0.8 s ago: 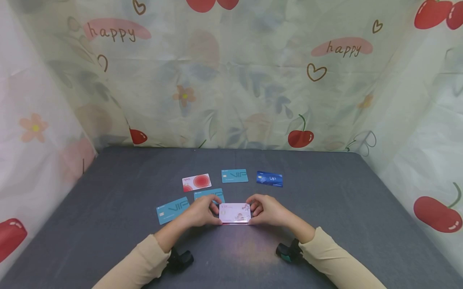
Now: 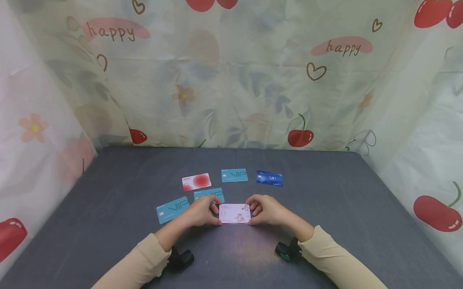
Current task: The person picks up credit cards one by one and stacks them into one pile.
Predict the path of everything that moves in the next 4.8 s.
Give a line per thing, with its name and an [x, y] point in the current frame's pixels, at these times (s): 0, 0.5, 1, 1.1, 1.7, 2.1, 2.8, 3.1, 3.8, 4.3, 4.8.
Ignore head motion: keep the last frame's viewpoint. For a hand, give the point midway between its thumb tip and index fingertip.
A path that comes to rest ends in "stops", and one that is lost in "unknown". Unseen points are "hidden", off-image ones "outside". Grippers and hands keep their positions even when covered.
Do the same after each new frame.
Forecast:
left hand: [223, 211] [223, 212] [223, 212] [223, 212] [223, 212] [223, 212] [223, 211] [223, 211] [224, 211] [224, 207] [229, 199]
right hand: [246, 211] [247, 211] [247, 211] [247, 212] [247, 212] [247, 212] [247, 212] [247, 212] [246, 211] [248, 207] [250, 201]

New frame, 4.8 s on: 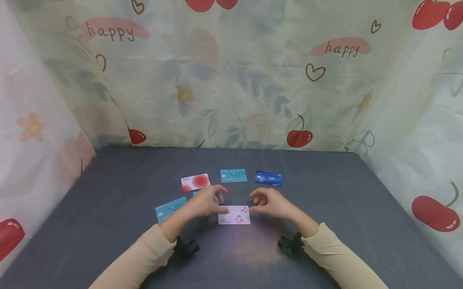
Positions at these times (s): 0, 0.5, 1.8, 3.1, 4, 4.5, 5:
left hand: [229, 200] [236, 194] [254, 183] [258, 177] [258, 178] [259, 176] [257, 171]
right hand: [250, 202] [254, 197] [273, 182] [277, 178] [277, 178] [278, 177] [278, 174]

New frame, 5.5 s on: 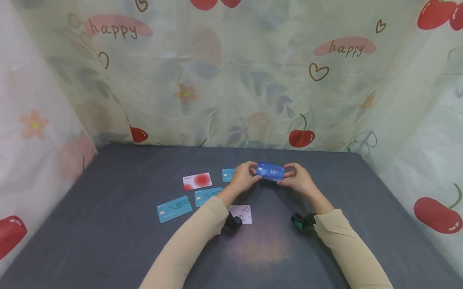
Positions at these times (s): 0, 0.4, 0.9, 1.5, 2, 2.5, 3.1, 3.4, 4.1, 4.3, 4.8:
dark blue VIP card: [271, 172] [271, 172] [270, 174] [268, 177] [265, 179] [263, 180] [259, 182] [257, 183] [254, 185] [252, 185] [250, 188]
left hand: [258, 169] [258, 168] [257, 170] [254, 173] [252, 175] [249, 177] [246, 179] [244, 180] [241, 182] [240, 183] [236, 186]
right hand: [279, 173] [280, 174] [279, 175] [278, 177] [276, 178] [273, 179] [269, 182] [268, 182] [265, 184] [264, 184] [261, 186]

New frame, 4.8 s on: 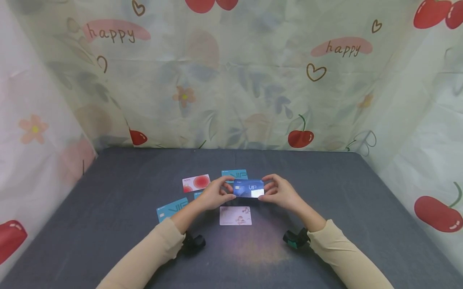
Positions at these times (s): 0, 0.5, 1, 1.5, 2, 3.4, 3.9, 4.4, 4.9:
dark blue VIP card: [249, 189] [245, 190] [242, 191] [240, 192] [239, 195] [237, 199] [236, 202] stops
right hand: [260, 187] [257, 188] [254, 190] [252, 191] [250, 193] [249, 197] [248, 200] stops

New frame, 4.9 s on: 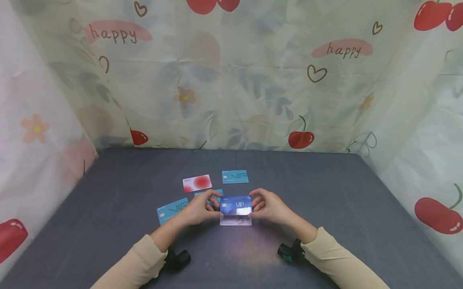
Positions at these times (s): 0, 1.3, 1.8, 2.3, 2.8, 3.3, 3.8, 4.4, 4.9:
dark blue VIP card: [236, 206] [236, 211] [235, 212] stops
left hand: [222, 203] [223, 208] [222, 210] stops

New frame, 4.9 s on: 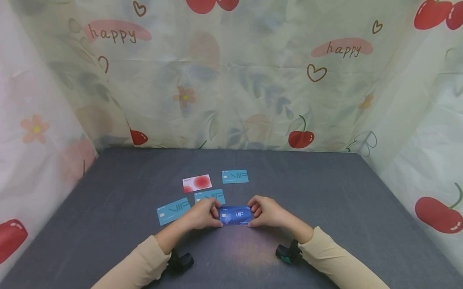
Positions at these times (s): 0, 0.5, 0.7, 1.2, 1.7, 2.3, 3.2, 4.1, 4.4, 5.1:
left hand: [223, 213] [223, 213] [223, 213] [223, 213] [223, 213] [223, 213] [219, 193] [222, 177] stops
right hand: [248, 213] [248, 213] [248, 213] [248, 213] [248, 213] [247, 212] [249, 194] [249, 179] [248, 177] [245, 175]

